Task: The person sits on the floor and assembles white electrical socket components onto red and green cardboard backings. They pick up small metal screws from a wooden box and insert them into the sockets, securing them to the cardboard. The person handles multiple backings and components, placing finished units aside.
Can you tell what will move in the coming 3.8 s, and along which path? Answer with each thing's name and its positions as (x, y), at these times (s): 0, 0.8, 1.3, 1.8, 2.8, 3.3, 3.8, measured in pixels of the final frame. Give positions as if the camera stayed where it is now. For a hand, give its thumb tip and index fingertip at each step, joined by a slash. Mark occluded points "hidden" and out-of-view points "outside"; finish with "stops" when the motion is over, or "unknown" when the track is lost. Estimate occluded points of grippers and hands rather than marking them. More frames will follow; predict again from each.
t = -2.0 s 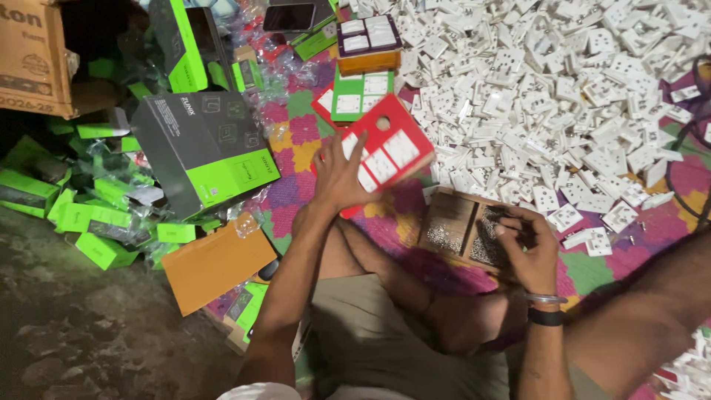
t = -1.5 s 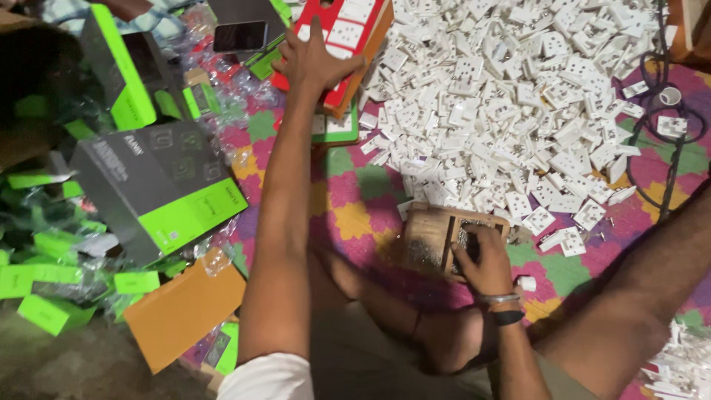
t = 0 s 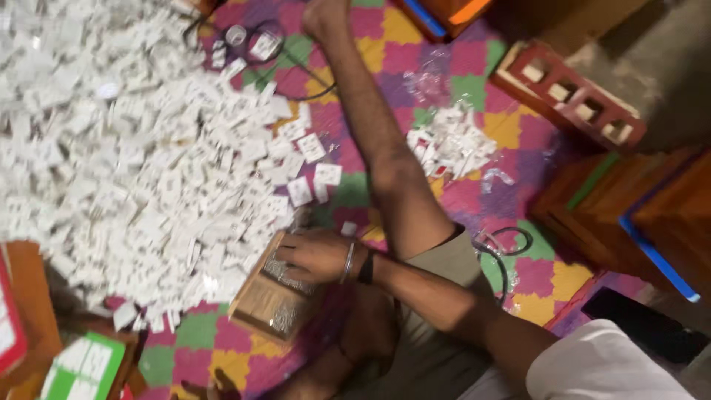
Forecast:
green faceplate with cutouts: hidden outside outside (196, 335) (159, 378) (150, 383) (156, 375)
open wooden switchboard base box: hidden outside outside (175, 380) (165, 382) (156, 387) (162, 379)
left hand: (231, 333)/(214, 341) (249, 319)/(227, 319) (249, 298)/(219, 289) (240, 366)/(186, 366) outside (197, 388)/(110, 370) (199, 388)/(114, 368)
right hand: (288, 271)/(280, 254) (467, 3)/outside (467, 34)/(472, 2) (263, 381)/(231, 368) (281, 328)/(265, 312) (290, 343)/(267, 331) (293, 340)/(274, 330)

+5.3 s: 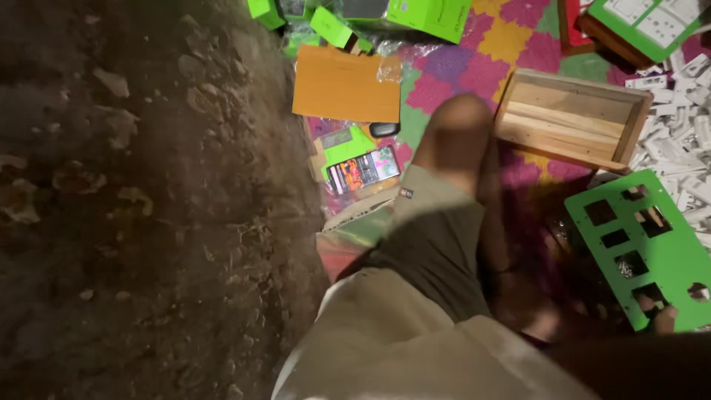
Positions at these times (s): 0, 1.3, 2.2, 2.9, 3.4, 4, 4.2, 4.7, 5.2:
green faceplate with cutouts: (644, 253) (683, 300) (690, 172) outside (706, 259) (702, 212) (700, 221) (702, 228) (707, 240)
open wooden switchboard base box: (571, 119) (613, 142) (596, 133) stops
white rectangular switch module: hidden hidden hidden (692, 251) (656, 214) (630, 174) (639, 183) (644, 190) (652, 203)
left hand: (596, 292)/(667, 257) outside (612, 114)/(665, 120) (652, 178)/(693, 194) (643, 192)/(666, 214) (634, 166)/(653, 169) (648, 175)/(667, 176) (654, 179)/(679, 177) (667, 189)/(691, 189)
right hand: (695, 337)/(669, 336) outside/(707, 363) outside (710, 264)/outside (681, 208)/(702, 201) (650, 301)/(670, 305) (656, 295)/(664, 297) (653, 281)/(654, 284) (642, 233)/(640, 228)

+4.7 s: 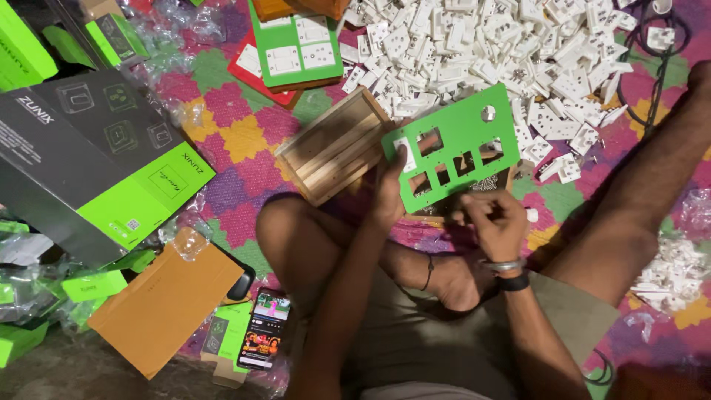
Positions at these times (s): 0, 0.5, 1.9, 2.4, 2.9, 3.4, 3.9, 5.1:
green faceplate with cutouts: (452, 147) (462, 152) (446, 140) (469, 158) (484, 167) (481, 170) (469, 140) (417, 75)
white rectangular switch module: (404, 154) (417, 158) (398, 151) (426, 162) (436, 169) (436, 171) (421, 154) (397, 137)
left hand: (400, 149)/(409, 124) (413, 149)/(423, 125) (395, 147)/(400, 125) (423, 156)/(433, 131) (434, 162)/(449, 138) (428, 161)/(447, 137) (403, 150)/(410, 122) (396, 148)/(387, 128)
right hand: (470, 197)/(472, 195) (433, 177)/(429, 173) (484, 195)/(486, 190) (468, 178)/(460, 168) (444, 161)/(446, 158) (439, 158)/(447, 167) (481, 182)/(487, 191) (469, 157)/(474, 155)

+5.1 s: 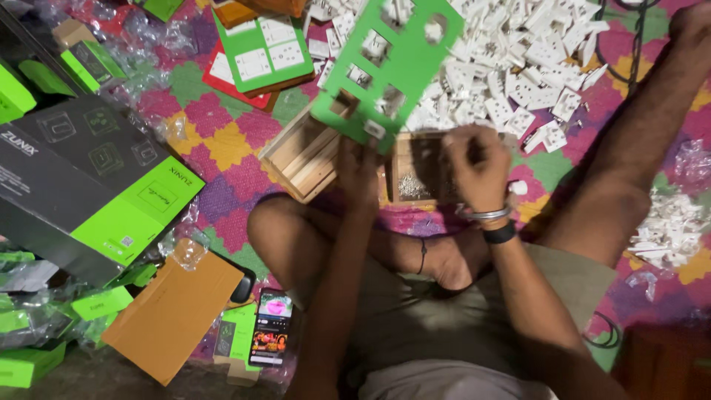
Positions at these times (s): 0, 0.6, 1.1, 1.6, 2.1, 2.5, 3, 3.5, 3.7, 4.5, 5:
green faceplate with cutouts: (387, 64) (391, 85) (412, 78) (412, 83) (411, 84) (409, 84) (419, 84) (405, 80) (406, 83) (416, 79) (416, 78)
white rectangular switch module: (374, 129) (386, 139) (400, 137) (402, 139) (403, 138) (401, 138) (406, 140) (392, 136) (395, 138) (403, 141) (402, 140)
left hand: (374, 140)/(363, 121) (385, 144)/(378, 134) (399, 146)/(395, 135) (402, 149)/(389, 128) (403, 147)/(390, 130) (403, 148)/(390, 129) (405, 149)/(391, 128) (394, 147)/(386, 129) (394, 149)/(385, 130) (403, 150)/(375, 121) (401, 148)/(379, 122)
right hand: (446, 141)/(451, 138) (401, 196)/(402, 193) (418, 144)/(415, 148) (417, 148)/(416, 151) (418, 146)/(419, 145) (413, 150)/(418, 144) (415, 152)/(420, 144) (400, 174)/(401, 162) (403, 177)/(422, 140) (412, 149)/(419, 146) (410, 153)/(417, 146)

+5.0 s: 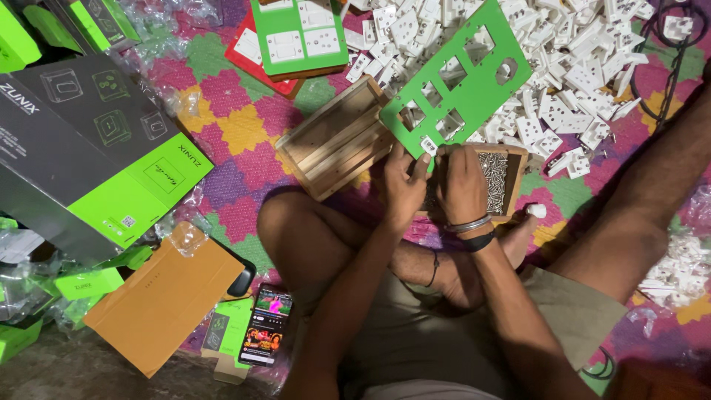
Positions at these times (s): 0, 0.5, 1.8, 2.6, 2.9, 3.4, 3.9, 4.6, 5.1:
green faceplate with cutouts: (455, 83) (458, 85) (446, 87) (453, 89) (450, 88) (448, 90) (435, 82) (459, 89) (479, 94)
white rectangular switch module: (430, 146) (431, 146) (426, 143) (432, 147) (430, 147) (426, 146) (419, 138) (435, 146) (447, 153)
left hand: (428, 154)/(407, 123) (431, 156)/(410, 124) (424, 153)/(409, 127) (432, 158)/(418, 132) (430, 155)/(417, 133) (429, 155)/(416, 133) (416, 151)/(406, 133) (432, 157)/(426, 137) (444, 160)/(441, 143)
right hand: (439, 161)/(448, 155) (438, 156)/(448, 157) (447, 175)/(446, 173) (445, 158)/(447, 157) (440, 169)/(443, 165) (447, 180)/(443, 162) (430, 202)/(431, 184) (456, 160)/(456, 156) (455, 148)/(454, 145)

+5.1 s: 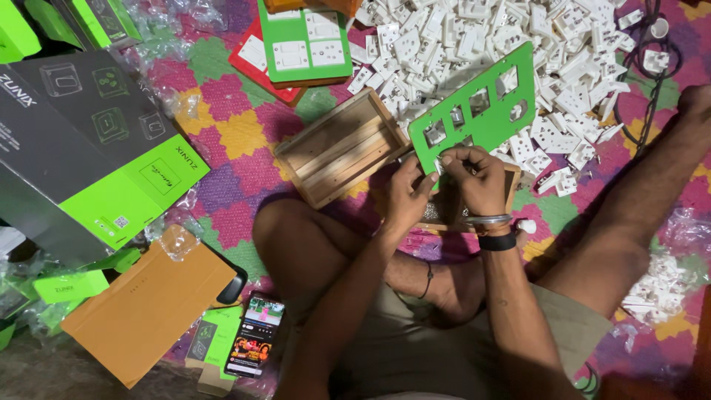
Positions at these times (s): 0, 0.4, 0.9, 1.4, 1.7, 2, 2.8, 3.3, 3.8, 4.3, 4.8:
green faceplate with cutouts: (472, 111) (476, 113) (483, 114) (492, 117) (495, 119) (501, 120) (465, 144) (417, 127) (422, 128) (433, 134) (456, 151)
white rectangular switch module: (440, 166) (443, 166) (447, 166) (452, 167) (452, 170) (436, 161) (401, 142) (360, 137) (370, 133) (381, 136) (407, 149)
white rectangular switch module: hidden hidden hidden hidden hidden hidden hidden hidden (545, 127) (532, 137) (469, 156)
left hand: (437, 173)/(435, 156) (439, 177)/(438, 157) (437, 182)/(441, 161) (443, 181)/(443, 165) (444, 182)/(440, 175) (445, 179)/(439, 175) (388, 156)/(399, 138) (350, 140)/(354, 120) (362, 138)/(364, 120) (371, 139)/(374, 124) (395, 152)/(397, 134)
right hand: (448, 160)/(447, 158) (448, 158)/(448, 156) (450, 157)/(457, 161) (459, 156)/(468, 158) (463, 157)/(472, 159) (466, 159)/(475, 163) (466, 188)/(461, 168) (530, 141)/(543, 134) (542, 139)/(554, 124) (546, 147)/(548, 144) (479, 167)/(480, 162)

